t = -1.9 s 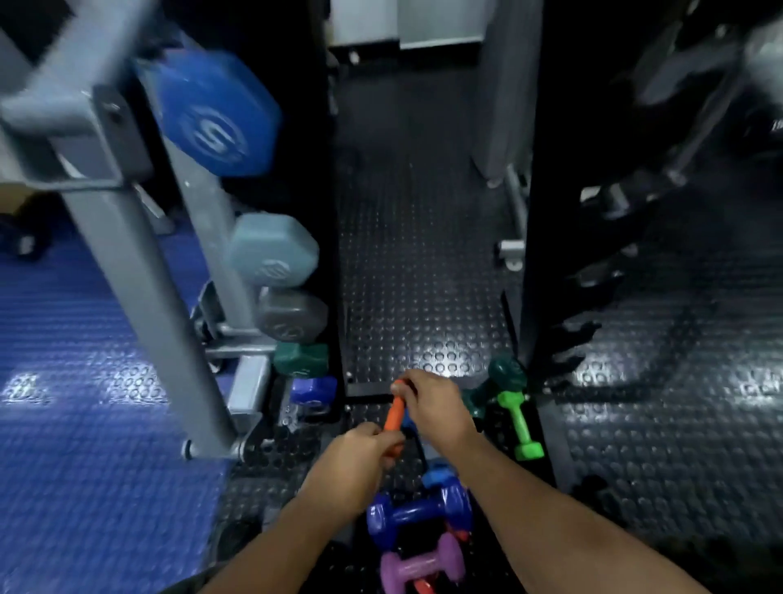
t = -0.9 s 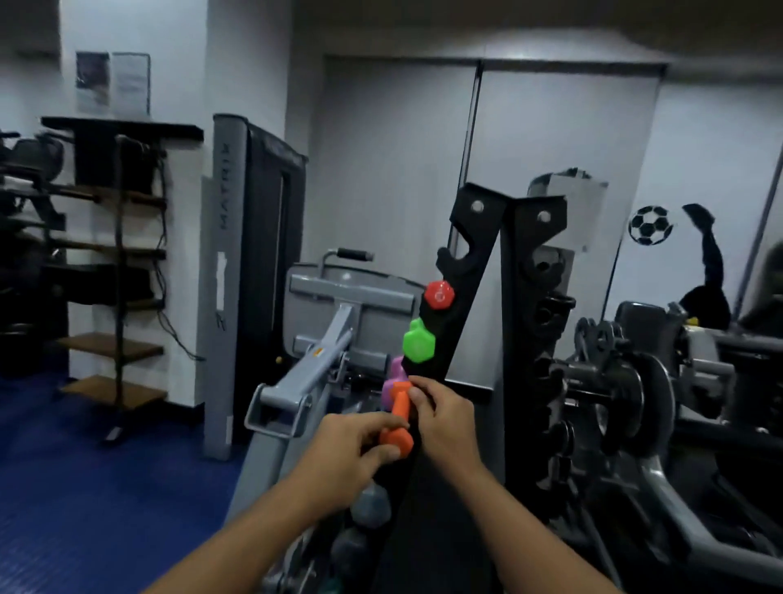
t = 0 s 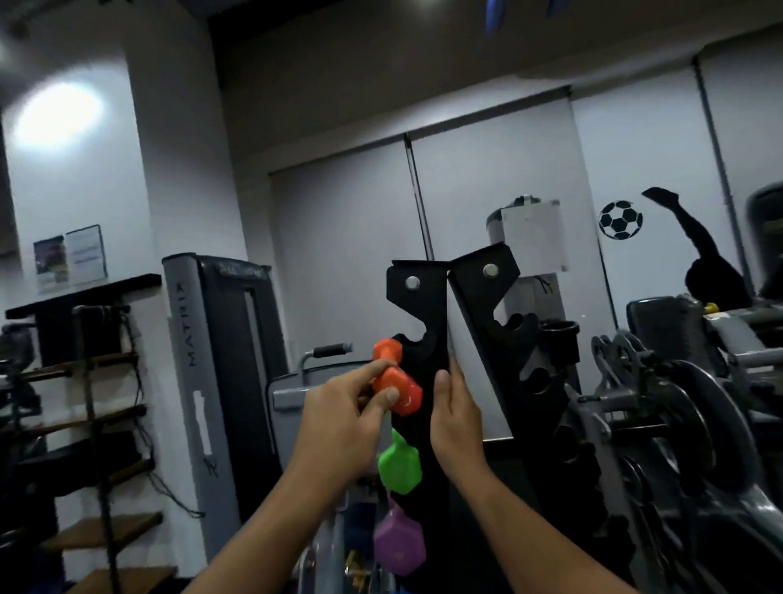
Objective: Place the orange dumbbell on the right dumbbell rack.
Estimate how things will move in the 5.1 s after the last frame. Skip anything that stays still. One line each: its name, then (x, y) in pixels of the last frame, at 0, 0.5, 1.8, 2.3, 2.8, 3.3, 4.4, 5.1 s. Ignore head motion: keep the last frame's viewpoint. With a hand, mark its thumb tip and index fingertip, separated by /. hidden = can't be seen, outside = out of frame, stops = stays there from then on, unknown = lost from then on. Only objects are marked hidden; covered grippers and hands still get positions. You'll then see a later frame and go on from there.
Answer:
small orange dumbbell: (394, 375) (387, 344) (409, 332) stops
left hand: (396, 387)/(389, 349) (391, 350)/(390, 320) (411, 330)/(408, 315) (411, 367)/(396, 314) (452, 533)/(440, 437) outside outside outside
right hand: (443, 371)/(449, 353) (441, 369)/(449, 351) (439, 369)/(449, 351) (439, 369)/(447, 353) (465, 466)/(481, 431) outside outside outside

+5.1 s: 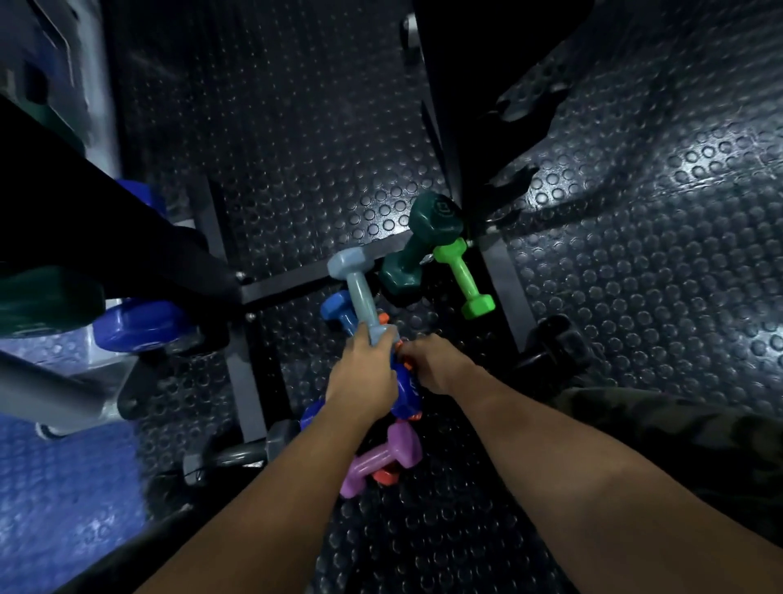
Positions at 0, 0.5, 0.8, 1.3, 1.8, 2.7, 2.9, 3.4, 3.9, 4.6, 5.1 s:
small orange dumbbell: (396, 343) (427, 331) (450, 322) (566, 306) hidden hidden hidden hidden hidden hidden hidden
left hand: (389, 371)/(393, 325) (414, 371)/(397, 325) (425, 356)/(424, 304) (445, 222)/(394, 114) unknown
right hand: (417, 365)/(403, 362) (440, 355)/(420, 325) (459, 344)/(454, 328) (599, 376)/(597, 368) unknown

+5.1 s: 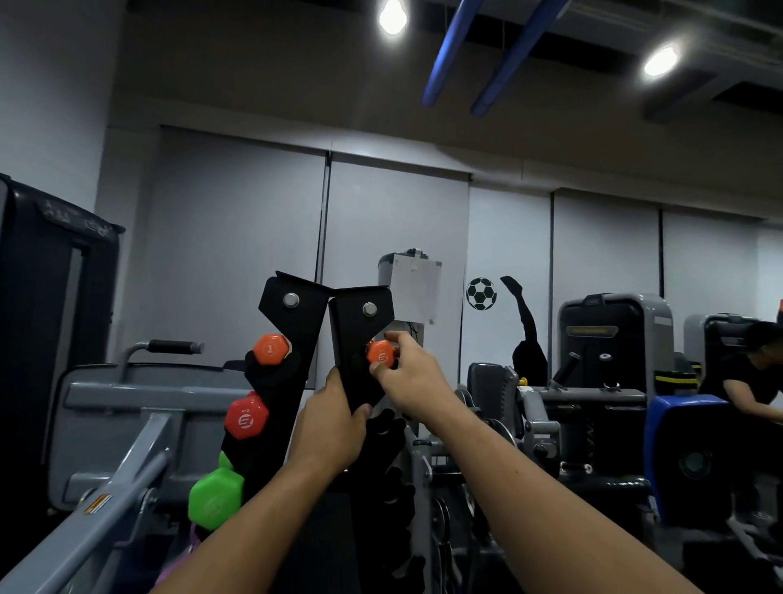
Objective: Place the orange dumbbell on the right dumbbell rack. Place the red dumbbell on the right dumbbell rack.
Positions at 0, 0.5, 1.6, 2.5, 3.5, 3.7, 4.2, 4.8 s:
left hand: (368, 403)/(350, 373) (367, 418)/(349, 391) outside outside unknown
right hand: (376, 360)/(388, 331) (382, 381)/(390, 344) outside outside outside outside unknown

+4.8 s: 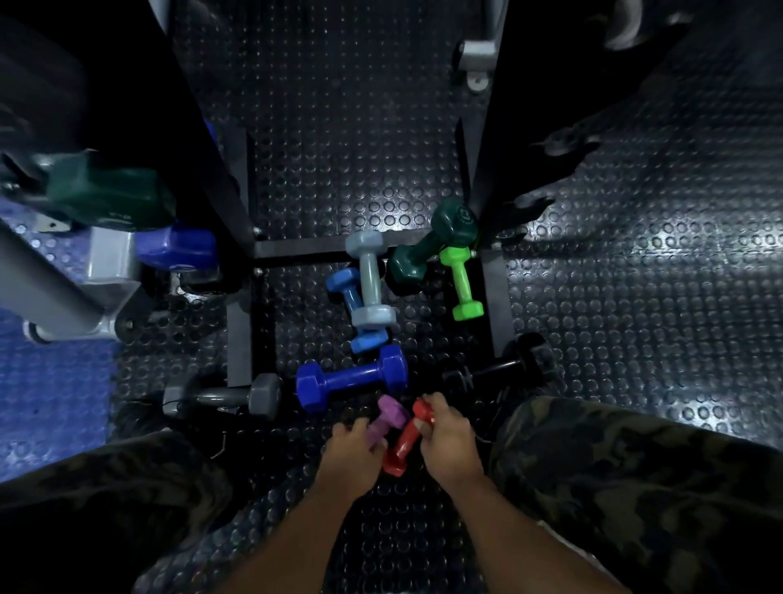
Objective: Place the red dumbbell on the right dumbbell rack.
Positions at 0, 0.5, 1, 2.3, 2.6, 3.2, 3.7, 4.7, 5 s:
red dumbbell: (409, 437) (403, 389) hidden hidden hidden hidden hidden hidden hidden
left hand: (382, 438)/(369, 425) (378, 386)/(399, 418) (233, 198)/(278, 234) unknown
right hand: (423, 423)/(420, 404) (418, 381)/(427, 358) unknown

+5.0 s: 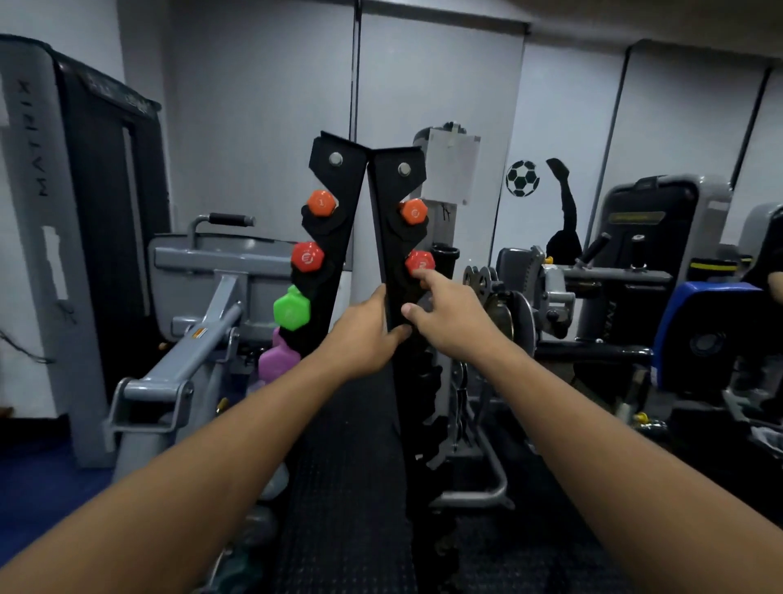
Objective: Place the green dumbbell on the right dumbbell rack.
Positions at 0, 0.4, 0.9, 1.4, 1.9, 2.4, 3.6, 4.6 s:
bright green dumbbell: outside outside outside outside outside outside outside (439, 405)
left hand: (410, 328)/(396, 287) (370, 446)/(348, 391) outside outside outside outside outside (427, 423)/(405, 421)
right hand: (405, 305)/(415, 268) (376, 419)/(387, 379) outside/(379, 590) outside outside outside outside (468, 416)/(471, 369)

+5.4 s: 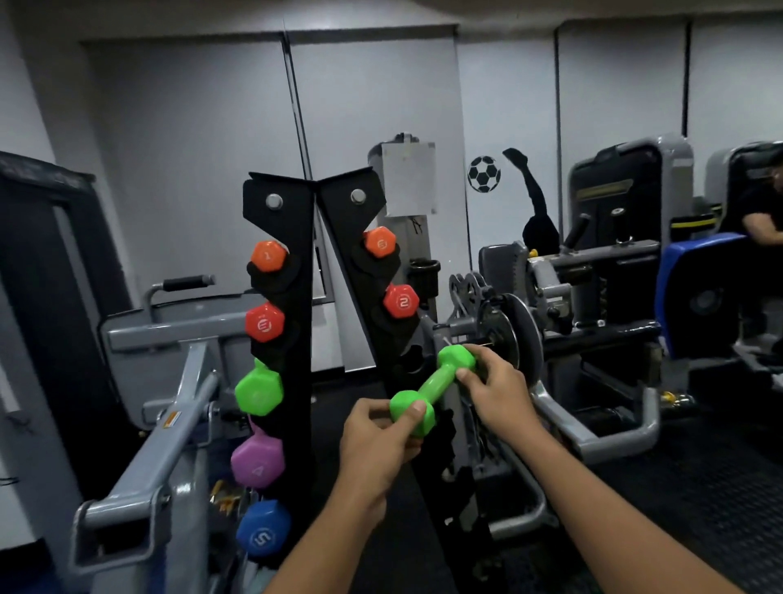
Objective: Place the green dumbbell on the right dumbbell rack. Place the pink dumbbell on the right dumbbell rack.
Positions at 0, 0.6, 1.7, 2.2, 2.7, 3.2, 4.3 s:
bright green dumbbell: (434, 386) (422, 346) (423, 358) (422, 358) (422, 358) hidden hidden
left hand: (423, 403)/(402, 408) (418, 377)/(402, 370) (420, 369)/(408, 347) (430, 416)/(404, 361) outside/(403, 539) outside outside
right hand: (458, 373)/(460, 350) (435, 322)/(431, 311) (422, 349)/(409, 329) (446, 343)/(432, 335) (446, 533)/(441, 503) outside outside

